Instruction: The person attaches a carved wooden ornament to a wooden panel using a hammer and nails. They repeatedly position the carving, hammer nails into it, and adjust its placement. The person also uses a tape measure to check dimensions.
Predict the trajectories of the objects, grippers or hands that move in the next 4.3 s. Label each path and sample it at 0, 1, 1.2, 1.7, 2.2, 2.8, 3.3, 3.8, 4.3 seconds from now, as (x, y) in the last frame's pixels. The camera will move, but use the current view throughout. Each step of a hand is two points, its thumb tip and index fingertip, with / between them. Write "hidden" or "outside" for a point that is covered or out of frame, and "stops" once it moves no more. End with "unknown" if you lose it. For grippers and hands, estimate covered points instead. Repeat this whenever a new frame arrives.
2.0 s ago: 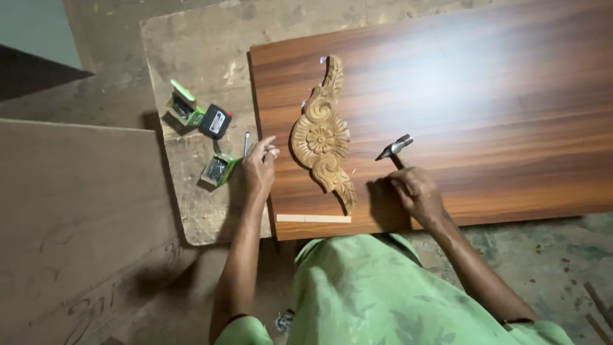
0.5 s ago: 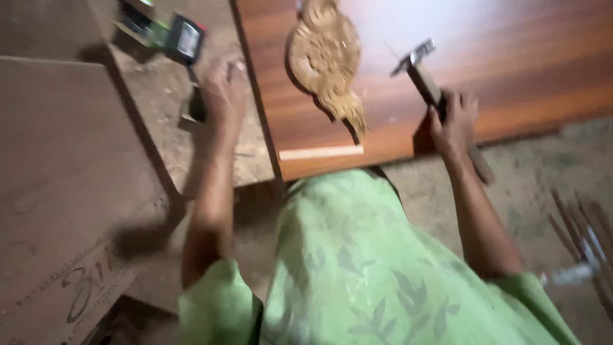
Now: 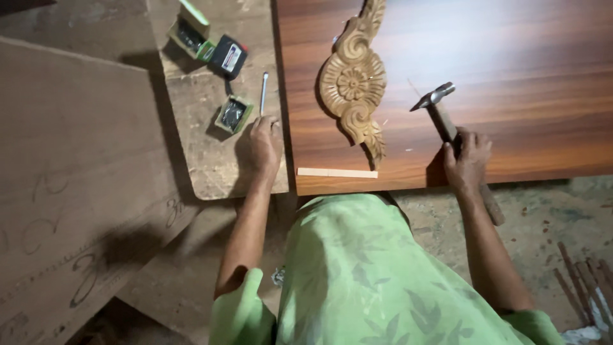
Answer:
hammer with wooden handle: (448, 134) (455, 139) (454, 133) (453, 120) (446, 104) stops
thin pale wooden strip: (337, 173) (340, 175) (336, 166) outside outside outside outside outside outside
left hand: (275, 123)/(275, 117) (332, 179)/(336, 167) (322, 168)/(326, 156) (300, 7)/outside outside outside outside outside outside
right hand: (447, 144)/(459, 130) (449, 143)/(458, 130) (449, 140)/(460, 130) (446, 137)/(462, 118) (390, 82)/(398, 62) (372, 16)/outside (371, 14)/outside stops

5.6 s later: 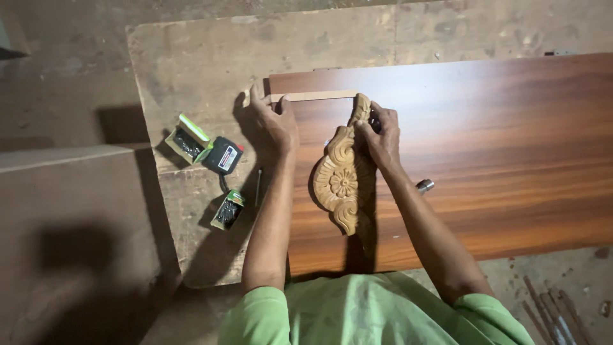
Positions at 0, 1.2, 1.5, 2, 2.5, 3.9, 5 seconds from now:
hammer with wooden handle: (432, 215) (432, 215) (432, 215) (438, 224) (468, 161) (451, 155) (452, 156)
left hand: (284, 100)/(253, 85) (284, 100)/(243, 89) (286, 102)/(250, 89) (350, 134)/(331, 116) (368, 127)/(350, 110) stops
right hand: (359, 123)/(370, 102) (360, 128)/(370, 104) (362, 127)/(371, 102) (425, 223)/(442, 203) (444, 181)/(459, 149) (442, 171)/(447, 146) (440, 170)/(448, 146)

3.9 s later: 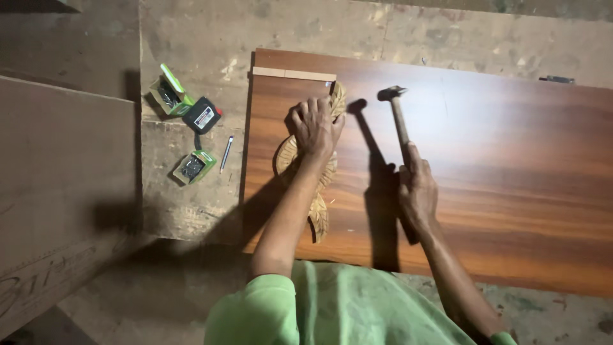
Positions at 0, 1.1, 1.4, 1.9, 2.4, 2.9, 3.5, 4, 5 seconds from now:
hammer with wooden handle: (403, 146) (410, 151) (410, 151) (415, 154) (405, 148) (403, 151) (405, 148) (414, 150) (378, 139)
left hand: (344, 116)/(327, 100) (345, 117)/(329, 99) (345, 116)/(327, 99) (342, 113)/(325, 92) (233, 176)/(229, 169) (185, 170)/(182, 159) (236, 176)/(235, 171) (332, 91)/(335, 82) (333, 99)/(337, 94)
right hand: (405, 169)/(413, 144) (407, 171)/(418, 148) (406, 172)/(418, 148) (411, 166)/(427, 143) (407, 165)/(424, 145) (408, 165)/(419, 145) (406, 165)/(420, 146) (403, 170)/(427, 149) (386, 170)/(389, 145)

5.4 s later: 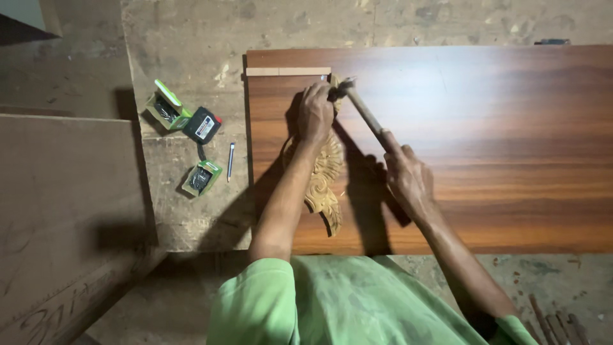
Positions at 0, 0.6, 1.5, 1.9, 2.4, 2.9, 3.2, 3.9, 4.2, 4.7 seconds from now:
hammer with wooden handle: (377, 132) (380, 133) (379, 133) (410, 142) (402, 136) stops
left hand: (327, 94)/(333, 85) (338, 110)/(326, 92) (335, 107)/(317, 81) (298, 84)/(271, 69) (264, 68)/(239, 56) (264, 68)/(241, 55) (264, 68)/(240, 55) (266, 67)/(244, 56) (268, 68)/(244, 58) (265, 72)/(237, 57)
right hand: (396, 158)/(392, 133) (392, 156)/(390, 133) (391, 157)/(390, 133) (409, 158)/(422, 137) (381, 144)/(393, 119) (364, 128)/(369, 102) (334, 88)/(344, 62) (335, 105)/(362, 73) (335, 106)/(361, 74) (336, 96)/(356, 64)

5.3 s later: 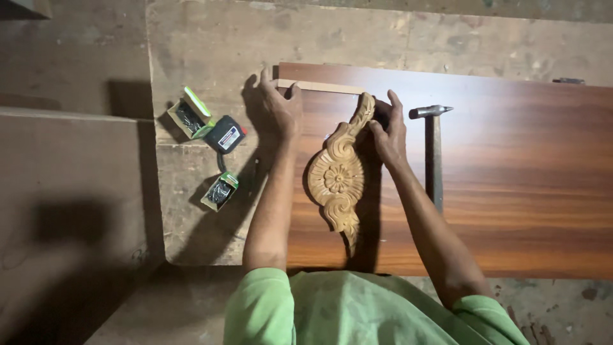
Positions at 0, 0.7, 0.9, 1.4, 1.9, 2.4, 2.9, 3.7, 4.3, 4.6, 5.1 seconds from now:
hammer with wooden handle: (435, 164) (435, 164) (435, 164) (435, 164) (435, 164) (435, 164) (435, 164) (434, 154) (491, 190) (436, 153) (473, 169)
left hand: (296, 84)/(263, 64) (297, 88)/(260, 72) (297, 88)/(261, 67) (297, 87)/(260, 69) (294, 86)/(258, 67) (298, 87)/(260, 68) (299, 88)/(265, 72) (368, 129)/(350, 113) stops
right hand: (373, 121)/(391, 89) (370, 123)/(392, 92) (371, 123)/(391, 93) (370, 122)/(391, 92) (369, 123)/(388, 91) (369, 123)/(390, 92) (373, 125)/(394, 94) (434, 184)/(447, 157) (445, 187)/(448, 167) (446, 184)/(447, 173) (437, 188)/(442, 166)

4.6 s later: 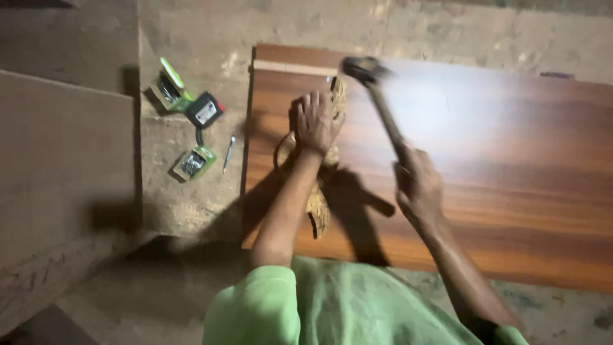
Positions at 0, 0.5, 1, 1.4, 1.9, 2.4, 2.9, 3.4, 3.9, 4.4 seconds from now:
hammer with wooden handle: (393, 131) (430, 150) (374, 139) (387, 176) (372, 188) (370, 188) (363, 180) (369, 190) (377, 182) (387, 191)
green nail box with open lid: (170, 89) (170, 89) (170, 89) (170, 89) (170, 89) (166, 86) (195, 100) (190, 88) (185, 75) (185, 75)
black tape measure: (205, 110) (205, 110) (205, 110) (205, 110) (205, 110) (205, 110) (217, 102) (220, 99) stops
left hand: (342, 113)/(328, 99) (341, 112)/(327, 97) (342, 112)/(325, 86) (291, 149)/(285, 139) (214, 180)/(200, 152) (174, 109)/(143, 66) (203, 112)/(172, 81) (177, 126)/(171, 118) (213, 223)/(215, 216) (286, 171)/(290, 157)
right hand: (403, 165)/(402, 152) (396, 169)/(401, 146) (388, 169)/(384, 141) (379, 203)/(399, 175) (362, 209)/(383, 183) (358, 213)/(383, 189) (352, 206)/(376, 183) (359, 208)/(379, 189) (367, 205)/(384, 186) (374, 210)/(396, 190)

